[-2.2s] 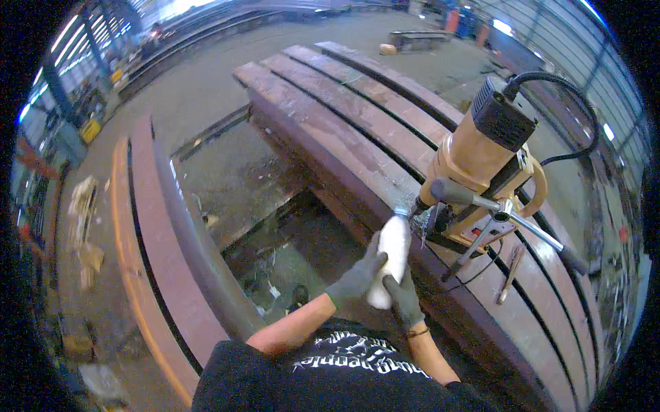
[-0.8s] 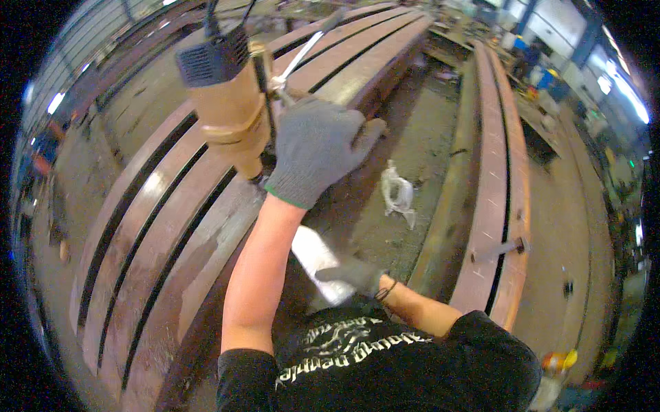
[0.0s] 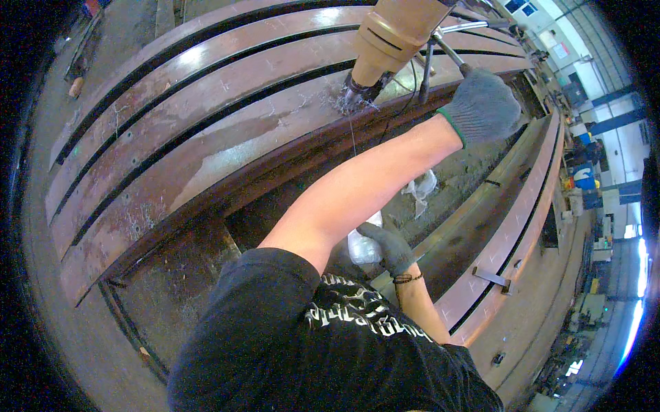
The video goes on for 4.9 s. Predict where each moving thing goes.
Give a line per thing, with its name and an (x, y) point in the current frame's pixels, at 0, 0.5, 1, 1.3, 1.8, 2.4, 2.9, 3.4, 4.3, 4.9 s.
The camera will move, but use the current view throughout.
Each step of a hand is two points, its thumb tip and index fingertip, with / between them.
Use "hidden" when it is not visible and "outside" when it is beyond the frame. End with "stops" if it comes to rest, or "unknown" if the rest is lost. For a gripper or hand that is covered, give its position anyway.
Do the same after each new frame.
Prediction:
plastic bottle of white coolant: (364, 233) (363, 233) (359, 231) (356, 231) (358, 232) (357, 232) (357, 233) (353, 219) (352, 217) (356, 226)
left hand: (505, 119)/(496, 111) (508, 122)/(498, 115) (506, 123)/(493, 113) (505, 126)/(493, 116) (507, 126)/(495, 116) (507, 126)/(493, 119) (502, 130)/(492, 121) stops
right hand: (360, 226)/(359, 213) (359, 227)/(359, 215) (353, 224)/(354, 211) (352, 225)/(349, 218) (353, 229)/(354, 217) (352, 226)/(354, 211) (349, 226)/(348, 216) (343, 223)/(339, 220) (343, 222)/(342, 209) (347, 223)/(347, 213)

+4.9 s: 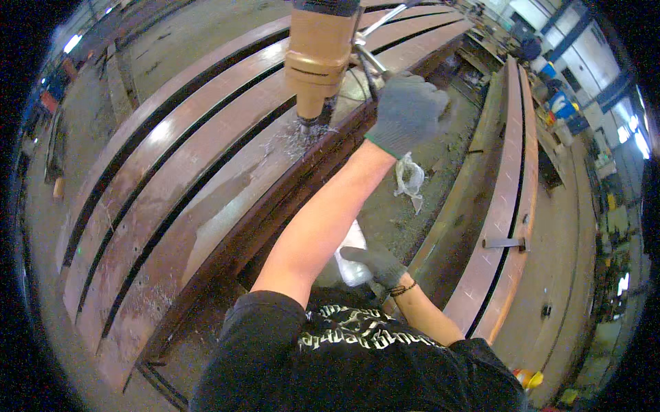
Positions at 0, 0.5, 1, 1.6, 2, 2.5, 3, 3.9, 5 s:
left hand: (449, 107)/(430, 107) (449, 110)/(433, 107) (449, 109)/(431, 109) (448, 107)/(428, 110) (448, 110)/(430, 111) (437, 117)/(425, 116) (434, 114)/(423, 114) (415, 95)/(419, 86) (409, 99)/(414, 89)

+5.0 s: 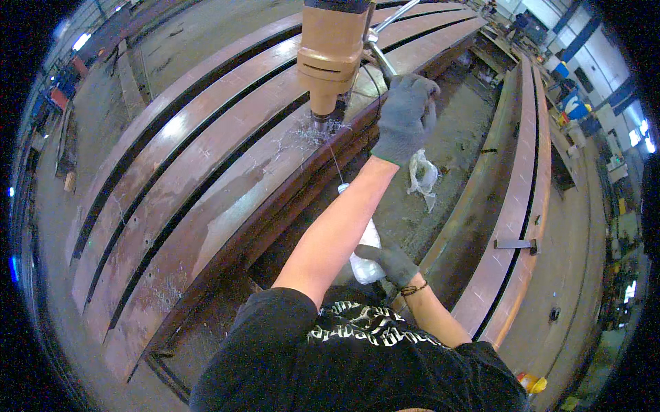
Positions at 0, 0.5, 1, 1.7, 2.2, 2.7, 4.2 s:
plastic bottle of white coolant: (364, 242) (366, 242) (365, 243) (442, 214) (529, 320) (523, 336) hidden
tan magnetic drill with three-spoke feed handle: (341, 54) (339, 55) (341, 54) (338, 53) (337, 44) (312, 42) (309, 49)
left hand: (428, 100)/(433, 90) (428, 103)/(434, 93) (425, 103)/(431, 93) (408, 100)/(412, 93) outside outside outside
right hand: (356, 248)/(356, 235) (356, 249)/(356, 235) (356, 251)/(357, 233) (424, 230)/(436, 218) (515, 302)/(525, 319) (503, 323)/(506, 339) (337, 49)/(340, 44)

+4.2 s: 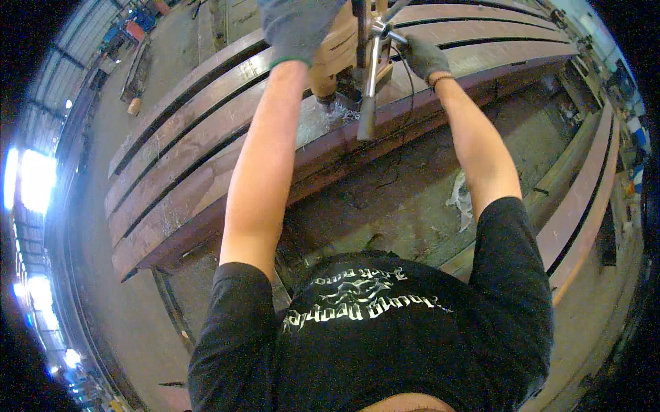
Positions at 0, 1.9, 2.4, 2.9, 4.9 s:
tan magnetic drill with three-spoke feed handle: (349, 43) (363, 69) (367, 85) (363, 78) (356, 62)
right hand: (392, 44)/(398, 40) (418, 79)/(426, 72) (420, 67)/(437, 70) (444, 59)/(457, 63) (466, 41)/(479, 34)

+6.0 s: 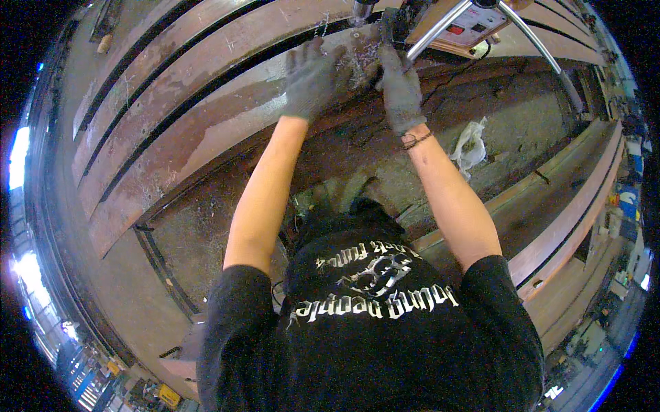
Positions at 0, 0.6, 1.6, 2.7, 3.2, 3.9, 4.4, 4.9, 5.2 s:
tan magnetic drill with three-spoke feed handle: (433, 14) (423, 7) outside outside (422, 4) outside outside outside (401, 12)
left hand: (348, 68)/(337, 46) (276, 66)/(256, 50) (472, 34)/(452, 35) unknown
right hand: (383, 47)/(368, 46) (434, 73)/(435, 73) (526, 69)/(541, 76) (539, 73)/(551, 75) (537, 75)/(549, 72) (540, 55)/(550, 55) (542, 51)/(552, 54) (557, 44)/(568, 45) (572, 56)/(580, 67)

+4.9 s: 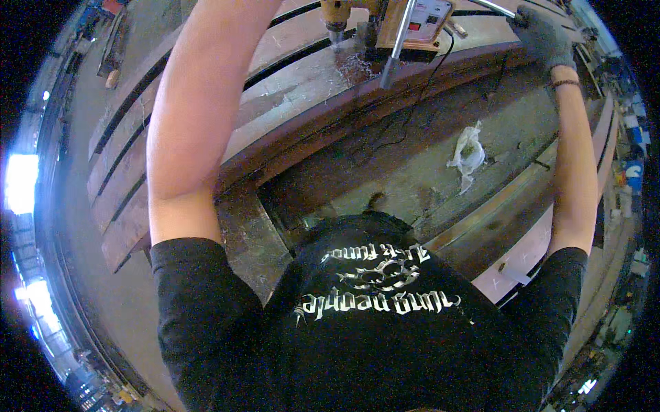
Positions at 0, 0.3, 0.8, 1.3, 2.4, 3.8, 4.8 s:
plastic bottle of white coolant: hidden hidden hidden hidden hidden (512, 346) (403, 148)
tan magnetic drill with three-spoke feed handle: (390, 12) (388, 21) (391, 18) (394, 19) (395, 3) (447, 5) outside
right hand: (512, 20)/(522, 17) (524, 23)/(533, 30) (524, 20)/(534, 28) (524, 21)/(537, 30) (530, 55)/(545, 39) (499, 333)/(502, 332) (396, 162)/(393, 161)

